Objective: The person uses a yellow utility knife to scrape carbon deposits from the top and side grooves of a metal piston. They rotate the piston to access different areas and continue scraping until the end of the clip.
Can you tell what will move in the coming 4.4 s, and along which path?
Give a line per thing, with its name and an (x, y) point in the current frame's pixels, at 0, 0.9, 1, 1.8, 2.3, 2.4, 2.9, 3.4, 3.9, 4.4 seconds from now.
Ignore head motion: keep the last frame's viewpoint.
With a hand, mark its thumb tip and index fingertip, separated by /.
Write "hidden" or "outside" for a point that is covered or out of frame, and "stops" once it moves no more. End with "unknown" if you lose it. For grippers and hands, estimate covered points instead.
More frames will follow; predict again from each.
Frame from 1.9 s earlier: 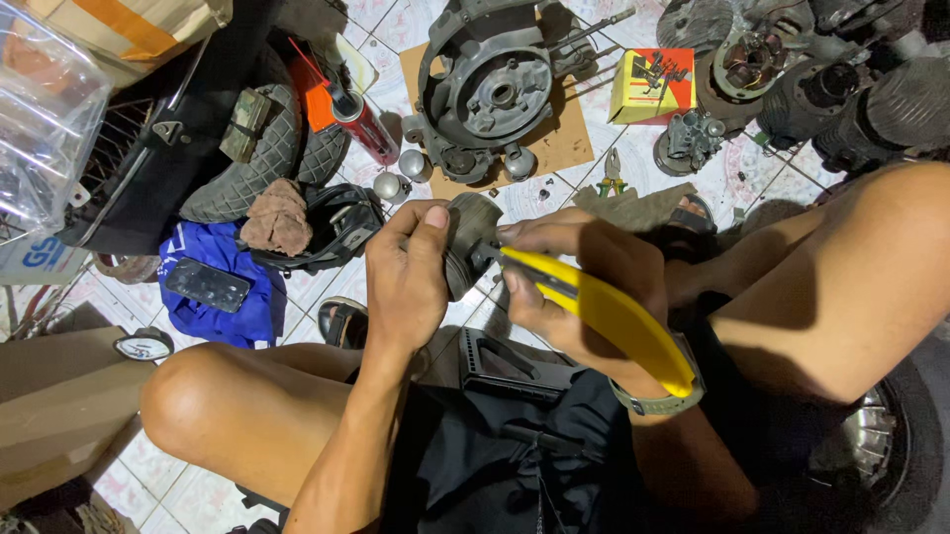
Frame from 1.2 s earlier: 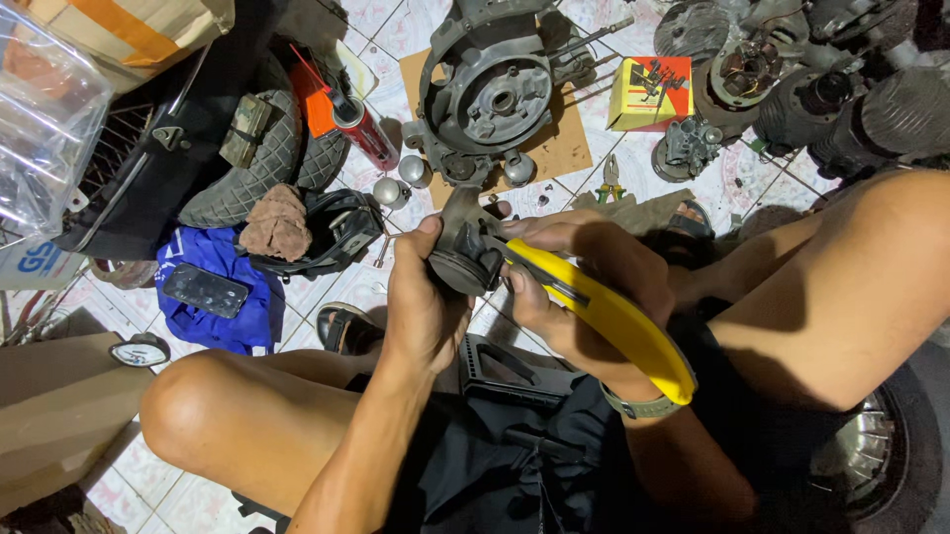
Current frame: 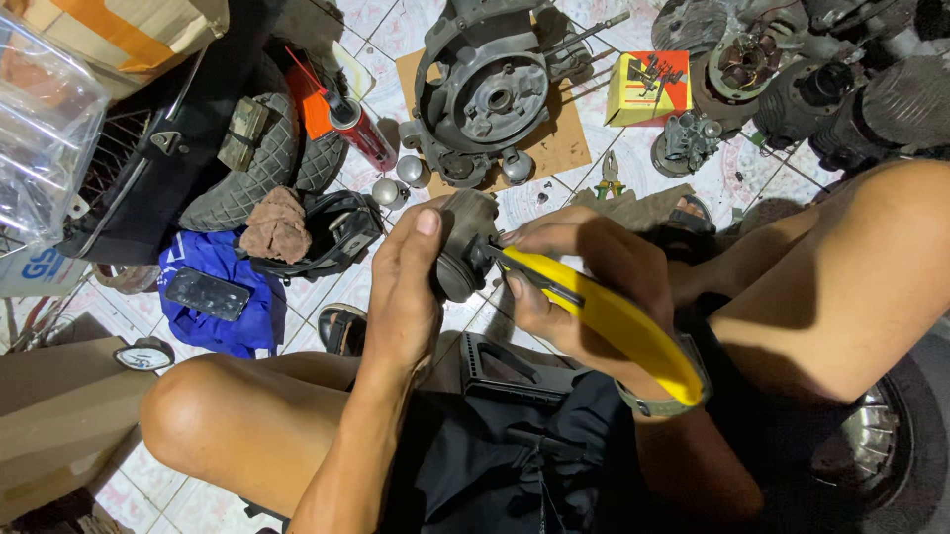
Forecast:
grey metal piston: (465, 243) (471, 251) (474, 253) stops
yellow utility knife: (609, 313) (617, 281) (616, 284) (615, 281) (614, 292) (604, 296) (607, 291) (602, 295) (602, 296) (617, 314)
left hand: (431, 221)/(469, 217) (433, 218)/(473, 219) (440, 222)/(472, 219) (448, 224)/(480, 222) (447, 225)/(479, 223) (446, 226)/(480, 224) (443, 223)/(480, 228) (447, 224)/(483, 227) (447, 224)/(479, 245) (435, 232)/(481, 219)
right hand: (513, 282)/(525, 259) (509, 273)/(525, 246) (510, 277)/(526, 249) (510, 277)/(526, 250) (509, 283)/(522, 254) (504, 291)/(512, 264) (509, 290)/(508, 270) (501, 293)/(509, 268) (502, 295)/(510, 271) (513, 295)/(524, 261)

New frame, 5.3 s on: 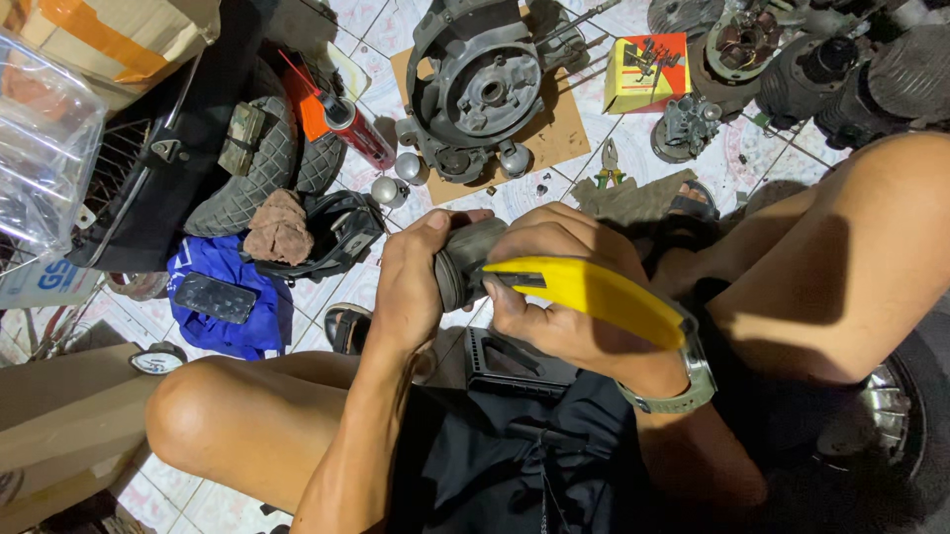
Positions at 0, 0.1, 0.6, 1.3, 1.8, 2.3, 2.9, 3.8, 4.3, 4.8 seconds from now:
grey metal piston: (465, 263) (462, 260) (463, 259) (461, 258) (444, 251) (448, 246) (453, 245) (453, 250) (459, 241) (441, 259)
yellow utility knife: (586, 288) (587, 278) (584, 276) (581, 271) (591, 287) (561, 298) (571, 253) (569, 261) (589, 242) (575, 248)
left hand: (441, 222)/(491, 226) (438, 222)/(489, 228) (437, 224)/(483, 223) (430, 224)/(472, 224) (412, 210)/(474, 211) (407, 200)/(482, 208) (422, 204)/(488, 211) (409, 194)/(479, 229) (431, 210)/(484, 220) (359, 215)/(441, 232)
right hand: (486, 287)/(497, 267) (488, 288)/(492, 264) (486, 283)/(490, 267) (486, 281)/(491, 265) (481, 284)/(486, 255) (469, 277)/(474, 250) (477, 261)/(481, 235) (482, 273)/(480, 242) (497, 258)/(493, 227) (481, 265)/(479, 241)

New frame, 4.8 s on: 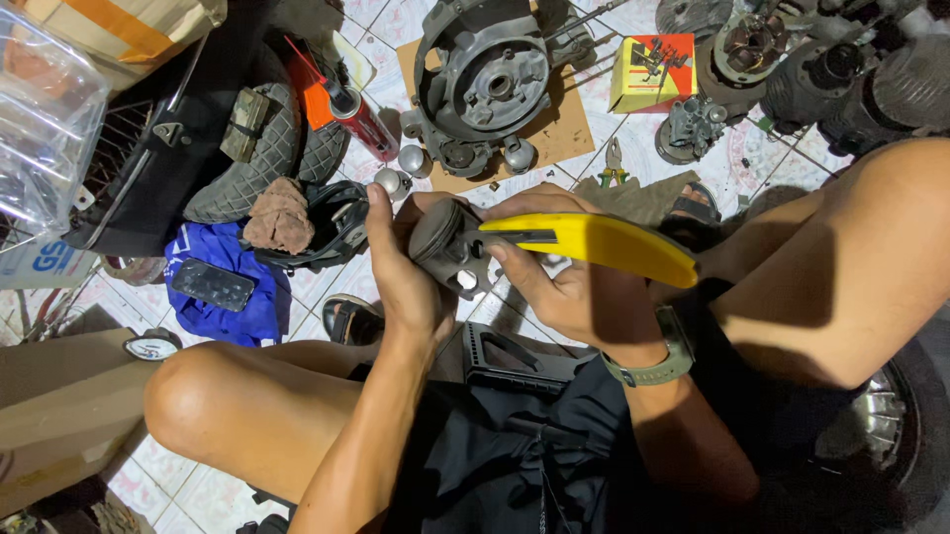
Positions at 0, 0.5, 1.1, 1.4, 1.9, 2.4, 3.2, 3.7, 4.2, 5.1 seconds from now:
yellow utility knife: (589, 239) (575, 256) (581, 253) (583, 249) (583, 254) (585, 253) (583, 260) stops
right hand: (495, 253)/(492, 229) (483, 270)/(482, 243) (482, 270)/(484, 250) (487, 266)/(484, 245) (485, 274)/(485, 247) (485, 269)/(487, 246) (486, 276)/(485, 262) (486, 277)/(488, 260) (485, 274)/(489, 251) (484, 277)/(482, 256)

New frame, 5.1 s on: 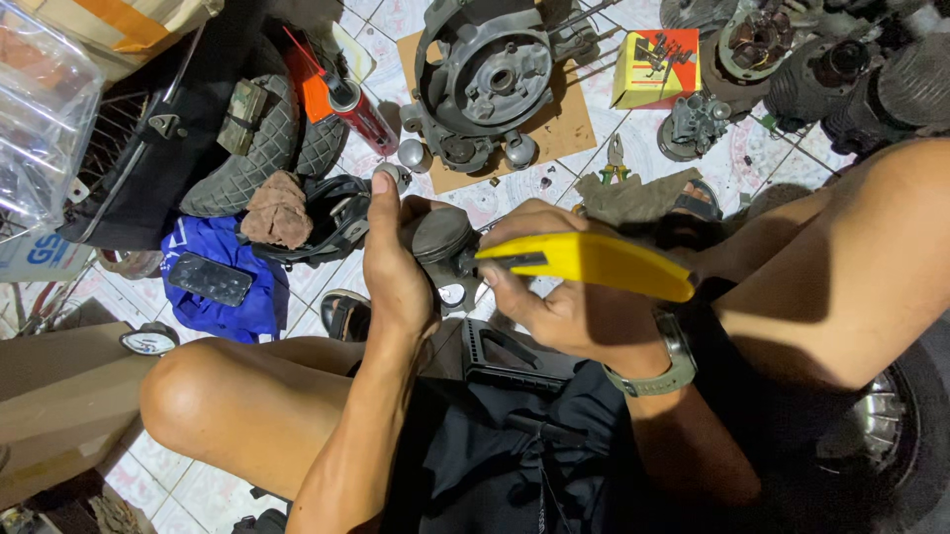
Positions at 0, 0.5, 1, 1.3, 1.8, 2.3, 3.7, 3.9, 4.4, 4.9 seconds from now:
grey metal piston: (447, 258) (445, 256) (437, 251) (434, 251) (427, 248) (416, 247) (413, 251) (413, 250) (431, 260) (434, 260)
yellow utility knife: (586, 258) (587, 253) (584, 272) (581, 279) (573, 317) (535, 350) (528, 373) (531, 371) (581, 294) (592, 282)
left hand: (379, 188)/(452, 223) (376, 188)/(450, 220) (360, 191)/(438, 218) (356, 193)/(438, 221) (346, 196)/(427, 223) (335, 203)/(416, 223) (322, 219)/(429, 206) (325, 218)/(429, 208) (359, 195)/(446, 220) (375, 190)/(467, 231)
right hand: (489, 276)/(487, 254) (486, 279)/(486, 254) (480, 280)/(486, 247) (479, 278)/(486, 245) (466, 292)/(495, 261) (453, 315)/(485, 284) (441, 320)/(471, 302) (435, 326)/(465, 295) (497, 267)/(509, 233) (499, 262)/(509, 230)

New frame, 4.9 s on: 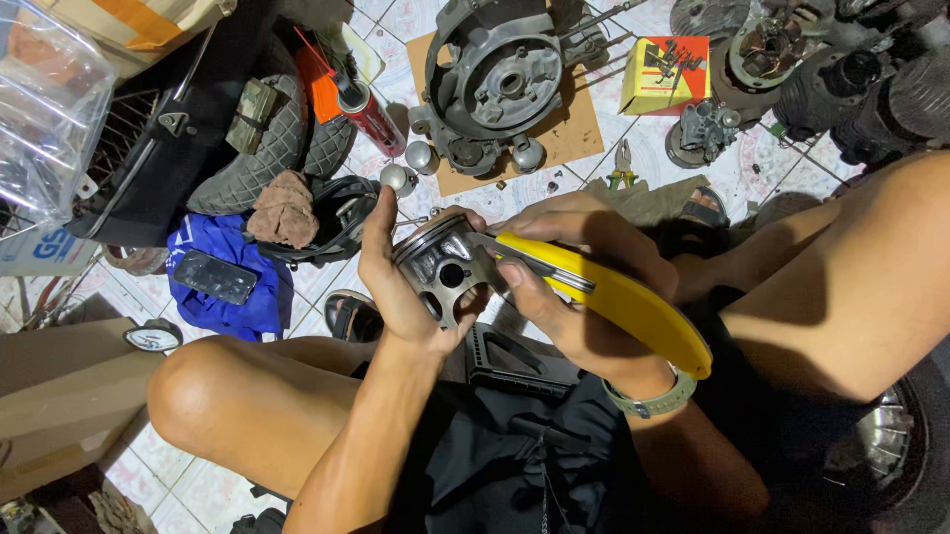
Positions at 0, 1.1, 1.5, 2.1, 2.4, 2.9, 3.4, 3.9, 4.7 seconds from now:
grey metal piston: (444, 266) (463, 261) (461, 262) (467, 264) (472, 267) (471, 268) (459, 260) stops
yellow utility knife: (606, 292) (632, 248) (626, 268) (632, 252) (632, 251) (642, 237) (648, 260) (649, 234) (641, 243)
left hand: (385, 194)/(478, 237) (421, 200)/(510, 227) (425, 200)/(500, 231) (429, 205)/(519, 252) (435, 206)/(523, 243) (434, 205)/(516, 243) (422, 214)/(503, 242) (413, 218)/(498, 244) (417, 222)/(501, 235)
right hand: (512, 270)/(522, 238) (536, 250)/(547, 207) (533, 261)/(538, 222) (535, 247)/(547, 213) (537, 247)/(545, 213) (554, 236)/(574, 200) (559, 258)/(568, 222) (563, 245)/(551, 207) (547, 252)/(539, 231)

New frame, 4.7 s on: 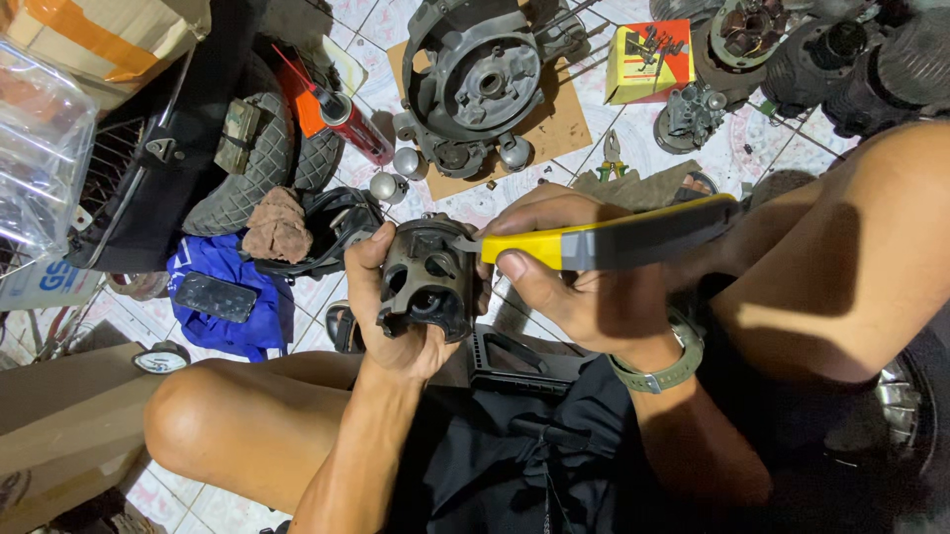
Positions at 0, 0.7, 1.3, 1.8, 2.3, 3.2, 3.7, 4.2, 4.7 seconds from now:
grey metal piston: (429, 277) (439, 282) (441, 289) (447, 293) (456, 304) (455, 309) (455, 314) stops
yellow utility knife: (601, 245) (613, 213) (616, 218) (618, 224) (626, 226) (488, 139) (472, 126) (448, 142) (425, 158)
left hand: (386, 237)/(471, 243) (393, 241)/(448, 243) (400, 242)/(441, 271) (414, 246)/(440, 273) (434, 252)/(455, 284) (444, 248)/(484, 244) (443, 255)/(477, 266) (444, 257)/(464, 283) (445, 261)/(467, 269)
right hand: (508, 260)/(499, 240) (519, 242)/(512, 231) (514, 256)/(511, 229) (512, 265)/(508, 237) (517, 275)/(512, 249) (481, 267)/(481, 238) (473, 261)/(479, 249) (463, 270)/(471, 249) (461, 284)/(490, 275)

